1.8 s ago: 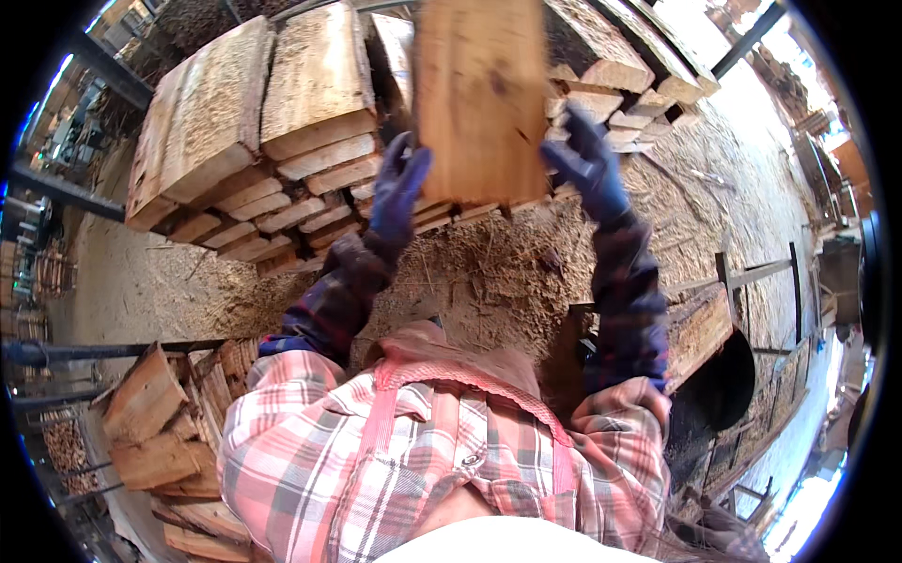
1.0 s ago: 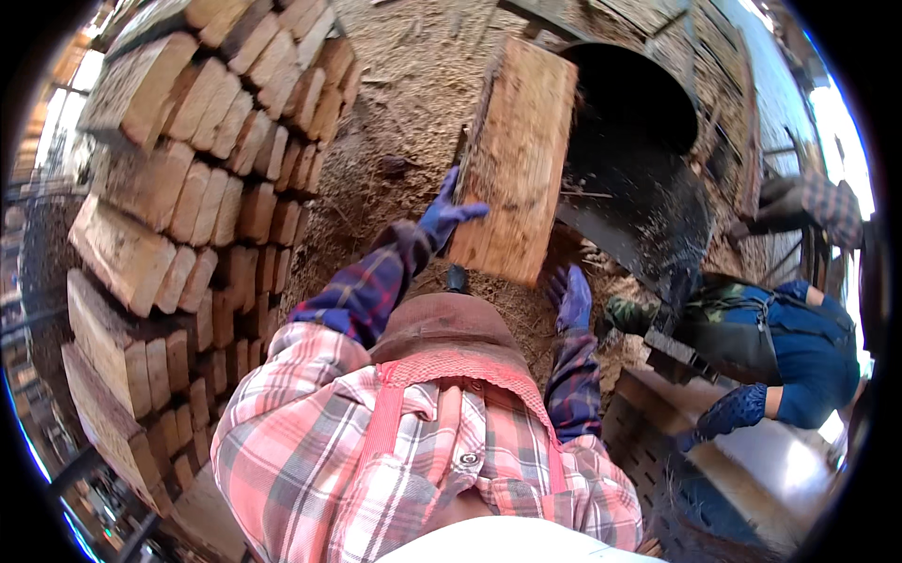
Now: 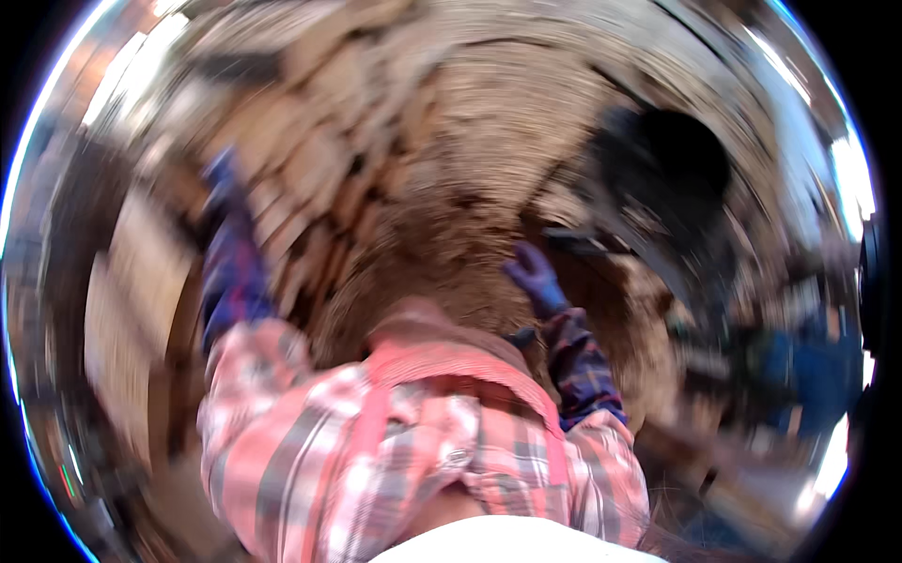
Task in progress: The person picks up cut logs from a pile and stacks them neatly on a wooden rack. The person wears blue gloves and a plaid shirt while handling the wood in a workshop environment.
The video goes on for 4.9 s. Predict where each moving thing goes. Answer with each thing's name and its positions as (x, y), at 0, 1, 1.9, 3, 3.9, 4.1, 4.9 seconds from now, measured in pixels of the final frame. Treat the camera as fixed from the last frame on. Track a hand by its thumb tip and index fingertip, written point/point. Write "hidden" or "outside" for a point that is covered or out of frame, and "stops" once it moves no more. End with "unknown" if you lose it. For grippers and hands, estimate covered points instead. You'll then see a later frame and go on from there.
left hand: (234, 147)/(221, 141) (612, 346)/(611, 346) (677, 294)/(699, 283) (622, 364)/(624, 356) (643, 421)/(642, 416) (639, 415)/(638, 411) (654, 412)/(649, 411)
right hand: (505, 265)/(511, 247) (584, 442)/(582, 440) (613, 432)/(610, 427) (686, 438)/(683, 435) (770, 449)/(766, 441) (765, 449)/(761, 443) (733, 461)/(726, 456)

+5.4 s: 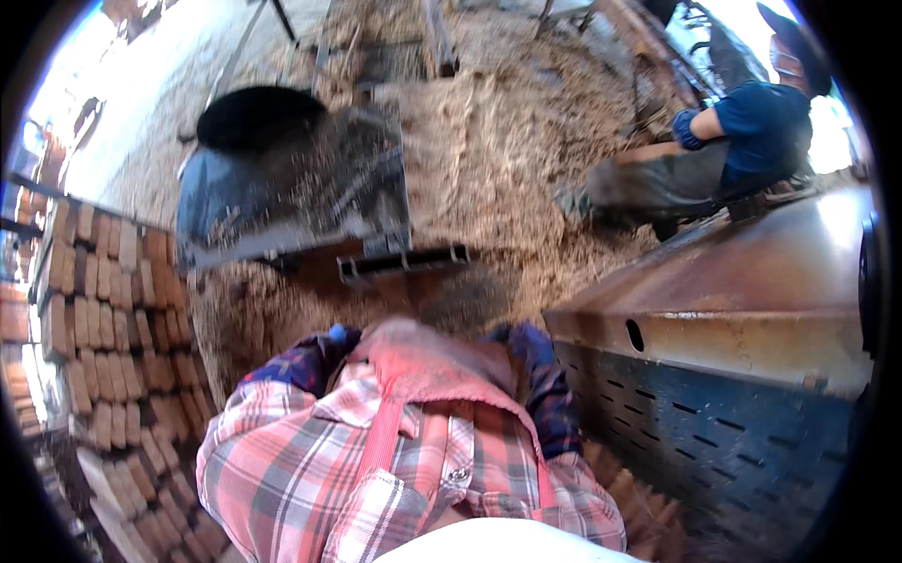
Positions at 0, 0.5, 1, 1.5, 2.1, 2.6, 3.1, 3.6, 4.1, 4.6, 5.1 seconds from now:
bark-covered knotty slab: hidden hidden hidden (482, 98) (482, 98) (489, 84) (462, 83) (459, 111) (398, 131) (344, 161) hidden
pale plank with dark knot: hidden hidden hidden hidden hidden (497, 168) (497, 168) (503, 135) (446, 143) (391, 157) (268, 210)
left hand: (364, 341)/(361, 342) (338, 319)/(335, 323) (320, 371)/(315, 367) (288, 361)/(285, 356) (342, 277)/(347, 275) (439, 209)/(444, 211) (470, 122)/(477, 132) (472, 120)/(475, 122) (401, 145)/(403, 132) (338, 166)/(345, 159) (192, 213)/(203, 212)
right hand: (524, 324)/(516, 329) (461, 364)/(455, 368) (433, 399)/(421, 402) (386, 330)/(380, 331) (438, 189)/(438, 183) (506, 149)/(535, 118) (475, 145)/(495, 119) (505, 122)/(503, 123) (437, 124)/(442, 120) (385, 140)/(389, 130) (264, 192)/(285, 175)

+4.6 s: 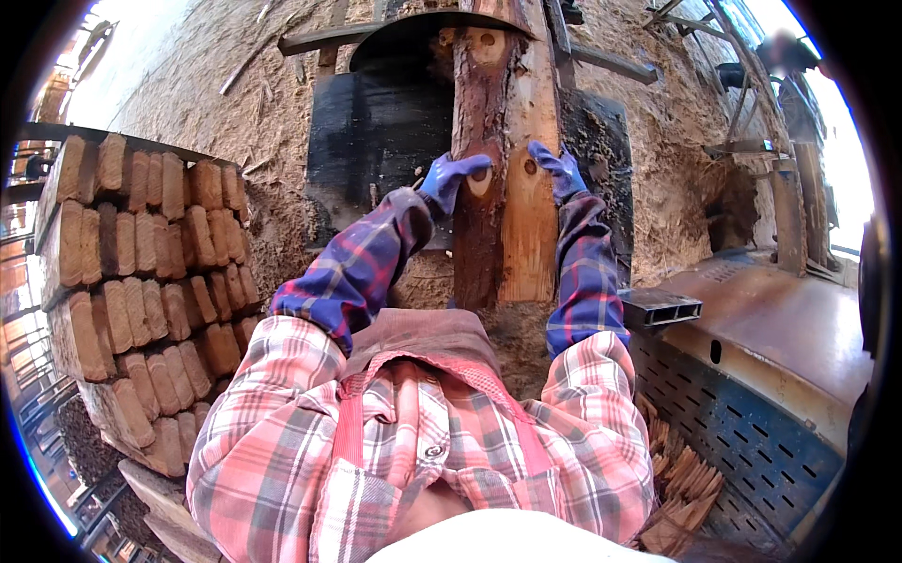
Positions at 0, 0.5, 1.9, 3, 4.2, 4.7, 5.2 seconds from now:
pale plank with dark knot: (531, 172) (366, 183) (391, 170) (391, 170) (391, 170) (391, 170) hidden
orange offcut slab: hidden hidden (682, 276) (532, 188) outside hidden hidden
sawdust-covered plank: hidden hidden hidden (593, 214) (558, 343) (522, 253) (397, 225)
left hand: (479, 170)/(488, 163) (261, 173)/(273, 165) (580, 384)/(575, 370) (515, 263)/(501, 239) (633, 411)/(650, 368) (493, 205)/(503, 211) (357, 238)/(340, 217)
right hand: (535, 153)/(536, 136) (372, 170)/(398, 147) (632, 485)/(638, 475) (558, 203)/(557, 186) outside/(697, 559) (558, 305)/(531, 285) (443, 275)/(455, 245)

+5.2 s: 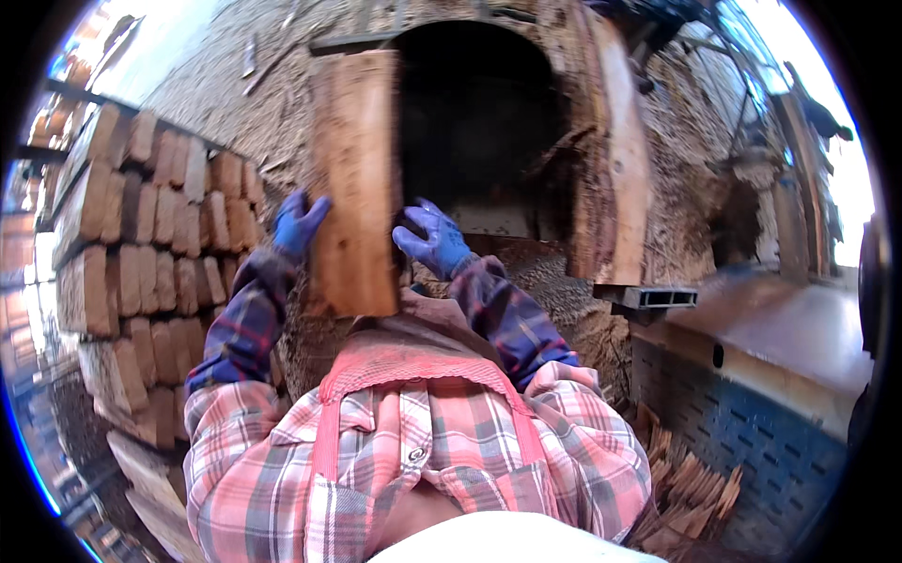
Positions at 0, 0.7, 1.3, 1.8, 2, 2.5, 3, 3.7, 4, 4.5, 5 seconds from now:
sawdust-covered plank: (355, 183) (361, 180) (361, 180) (361, 180) (361, 180) (359, 214) (329, 263) (198, 469) outside outside outside
thin offcut slab with knot: (617, 155) (523, 158) (515, 295) outside outside hidden hidden hidden hidden hidden hidden
rough bark-edged plank: hidden (478, 138) (477, 105) stops
left hand: (326, 213)/(312, 198) (515, 250)/(485, 216) (472, 302)/(483, 316) outside (531, 528)/(546, 522) (331, 286)/(364, 279) (308, 323)/(323, 310) (273, 489)/(273, 475) outside (273, 523)/(268, 512) (429, 284)/(435, 279)
right hand: (401, 234)/(412, 210) (544, 177)/(547, 167) (546, 354)/(546, 328) outside outside (389, 278)/(425, 235) (350, 322)/(364, 290) (97, 426)/(98, 393) unknown

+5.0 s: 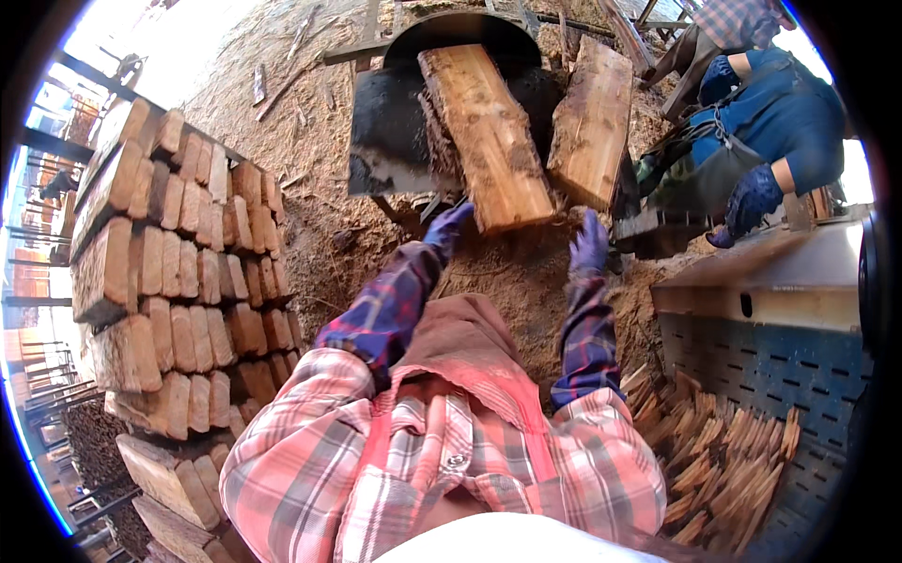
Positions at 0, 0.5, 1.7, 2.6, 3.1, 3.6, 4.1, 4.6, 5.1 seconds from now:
rough bark-edged plank: (486, 137) (433, 136) (371, 143) (251, 436) outside hidden hidden hidden hidden
short wide plank: (592, 122) (597, 119) (422, 144) (282, 403) (180, 562) hidden hidden hidden hidden
left hand: (465, 208)/(468, 211) (376, 196)/(365, 191) (354, 229)/(376, 204) (291, 474)/(296, 444) outside/(243, 551) (345, 400)/(358, 394) (530, 270)/(523, 273) (437, 257)/(435, 249) (481, 260)/(480, 254)
right hand: (592, 213)/(585, 219) (611, 188)/(604, 186) (466, 118)/(449, 119) (152, 312)/(153, 304) (150, 552)/(155, 548) (357, 372)/(374, 374) (584, 360)/(577, 369) (533, 386)/(524, 384) (644, 545)/outside

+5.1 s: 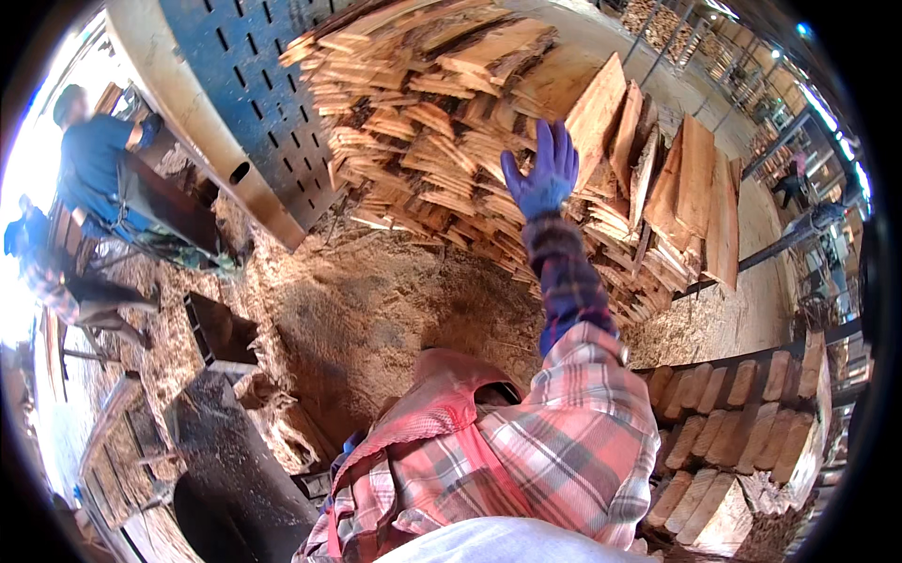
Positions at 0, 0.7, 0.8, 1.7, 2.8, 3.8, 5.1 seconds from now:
left hand: (366, 429)/(362, 431) (364, 387)/(361, 386) (345, 369)/(353, 374) (361, 427)/(367, 428) (378, 439)/(377, 439) (384, 445)/(382, 442) (383, 449)/(381, 447)
right hand: (511, 152)/(544, 121) (616, 167)/(628, 156) (619, 170)/(623, 159) (388, 370)/(394, 368) (411, 357)/(414, 354) (415, 345)/(417, 342) (415, 356)/(416, 353)

